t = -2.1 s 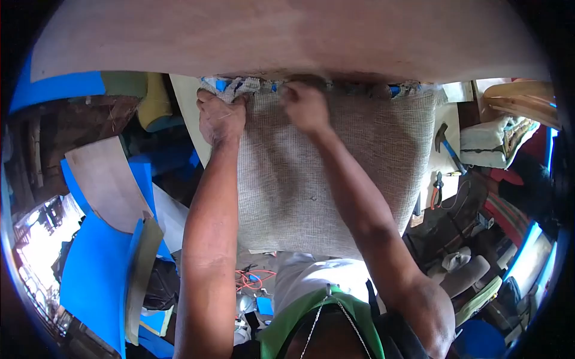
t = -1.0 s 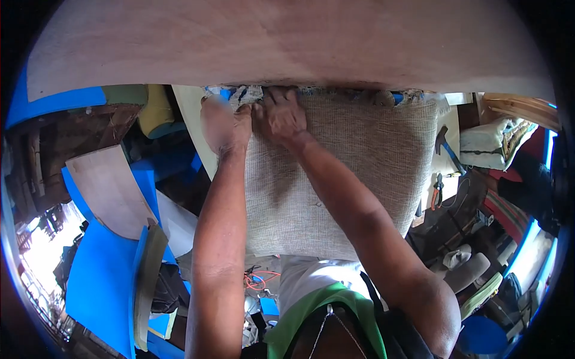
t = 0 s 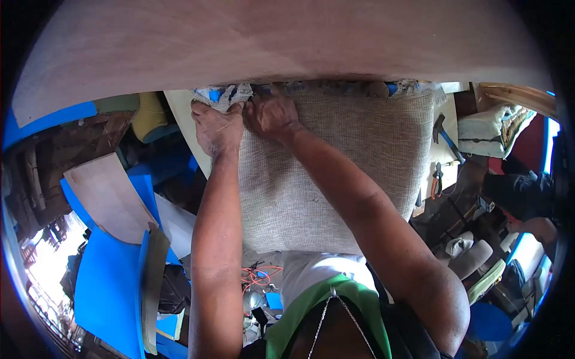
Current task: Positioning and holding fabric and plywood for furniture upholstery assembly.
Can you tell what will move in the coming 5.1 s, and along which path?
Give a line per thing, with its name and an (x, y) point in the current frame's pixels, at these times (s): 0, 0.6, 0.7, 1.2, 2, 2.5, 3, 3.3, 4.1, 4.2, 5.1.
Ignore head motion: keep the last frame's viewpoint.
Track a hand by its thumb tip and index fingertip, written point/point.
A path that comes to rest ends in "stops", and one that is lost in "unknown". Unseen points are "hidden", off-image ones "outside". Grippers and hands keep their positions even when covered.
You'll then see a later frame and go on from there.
right hand: (250, 104)/(259, 101) (251, 107)/(259, 98) (250, 106)/(258, 97) (248, 102)/(259, 93) (250, 103)/(260, 93) (259, 120)/(263, 95) (250, 111)/(255, 93) (252, 112)/(257, 94) (248, 104)/(255, 93) (248, 104)/(254, 93) (246, 108)/(246, 93)

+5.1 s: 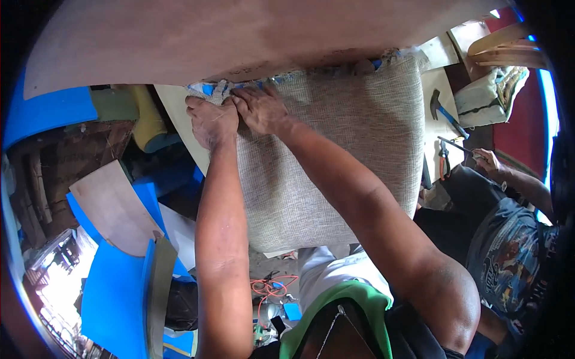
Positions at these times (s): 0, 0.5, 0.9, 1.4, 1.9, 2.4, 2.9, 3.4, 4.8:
left hand: (230, 99)/(197, 103) (230, 100)/(193, 105) (228, 100)/(195, 105) (217, 97)/(195, 105) (217, 100)/(198, 101) (226, 98)/(195, 105) (229, 98)/(193, 104) (219, 98)/(195, 107) (230, 102)/(192, 103)
right hand: (238, 102)/(238, 91) (241, 97)/(250, 83) (238, 98)/(249, 80) (214, 101)/(212, 86) (198, 112)/(197, 88) (232, 99)/(237, 95) (242, 103)/(247, 92) (218, 104)/(206, 83) (249, 121)/(252, 96)

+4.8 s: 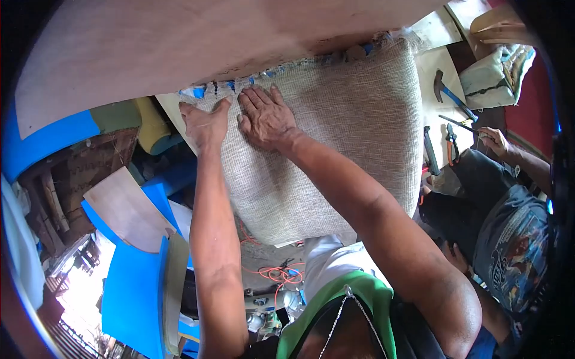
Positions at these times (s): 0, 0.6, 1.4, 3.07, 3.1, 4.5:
beige woven upholstery fabric: (322, 145) (310, 144) (340, 149) (341, 139) (341, 143) (351, 148)
curved plywood chair back: (225, 34) (225, 34) (225, 34) (190, 67) (188, 67) (174, 112)
left hand: (223, 101)/(187, 106) (192, 143)/(209, 125) (255, 213)/(277, 196) (74, 253)/(71, 212) (80, 251)/(76, 208) (92, 264)/(87, 233)
right hand: (244, 118)/(245, 93) (250, 115)/(247, 94) (264, 156)/(266, 132) (351, 233)/(361, 220) (339, 237)/(346, 222) (249, 151)/(253, 138)

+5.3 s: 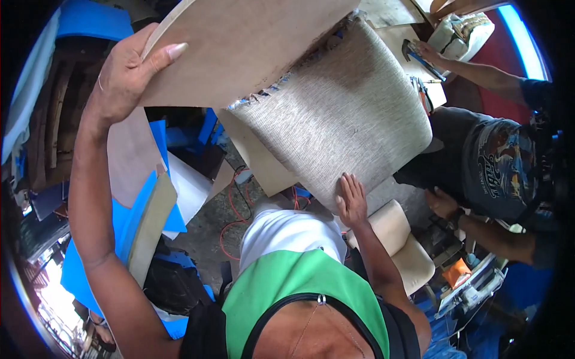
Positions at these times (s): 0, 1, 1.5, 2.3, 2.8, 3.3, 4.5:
curved plywood chair back: (241, 43) (225, 53) (264, 33) (267, 32) (267, 32) (267, 32) (253, 36)
left hand: (179, 46)/(180, 44) (177, 49)/(179, 33) (188, 37)/(173, 20) (258, 249)/(254, 244) (260, 221)/(256, 223) (252, 233)/(251, 233) (208, 31)/(204, 18)
right hand: (338, 197)/(344, 176) (259, 122)/(272, 104) (273, 193)/(280, 167) (365, 249)/(364, 249) (373, 217)/(370, 218) (363, 246)/(363, 249) (331, 236)/(335, 236)

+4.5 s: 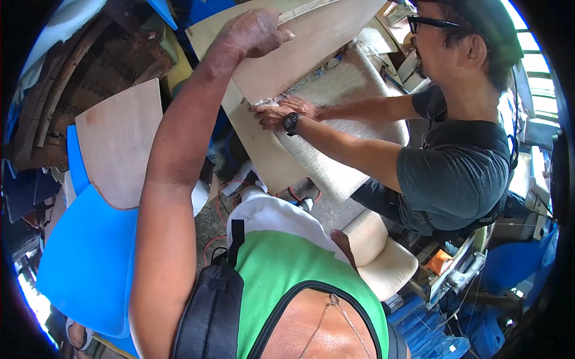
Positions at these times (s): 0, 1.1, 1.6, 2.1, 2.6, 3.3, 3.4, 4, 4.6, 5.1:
right hand: (326, 233)/(329, 234) (327, 216)/(325, 218) (326, 216)/(325, 218) (323, 216)/(323, 216) (325, 215)/(324, 216) (323, 217)/(322, 217) (323, 216)/(322, 216) stops

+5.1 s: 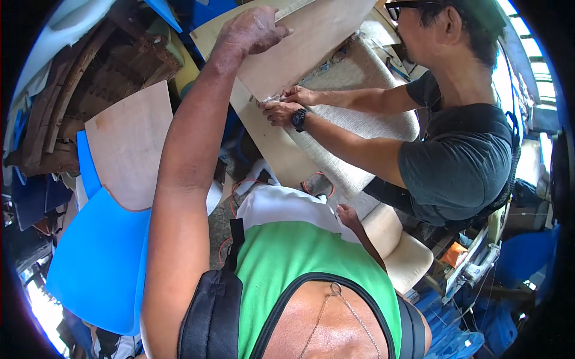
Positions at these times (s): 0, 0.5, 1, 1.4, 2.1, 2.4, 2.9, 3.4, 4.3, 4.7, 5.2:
curved plywood chair back: (301, 43) (302, 43) (297, 42) (295, 44) (292, 46) (291, 51) (300, 49) (299, 50) (309, 53) (301, 49) (300, 48)
left hand: (286, 30)/(279, 19) (291, 26)/(283, 13) (288, 29)/(280, 14) (287, 30)/(275, 14) (286, 30)/(278, 15) (285, 29)/(276, 18) (290, 22)/(279, 18) (288, 23)/(276, 15) (298, 26)/(310, 15) (297, 21)/(287, 20) (290, 24)/(281, 16)
right hand: (337, 206)/(335, 207) (336, 204)/(334, 205) (333, 203)/(331, 209) (333, 199)/(333, 200) (333, 202)/(332, 204) (335, 203)/(334, 206) (334, 205)/(331, 210) (334, 207)/(333, 209) (338, 198)/(338, 202) (339, 199)/(338, 201) (345, 192)/(345, 195)

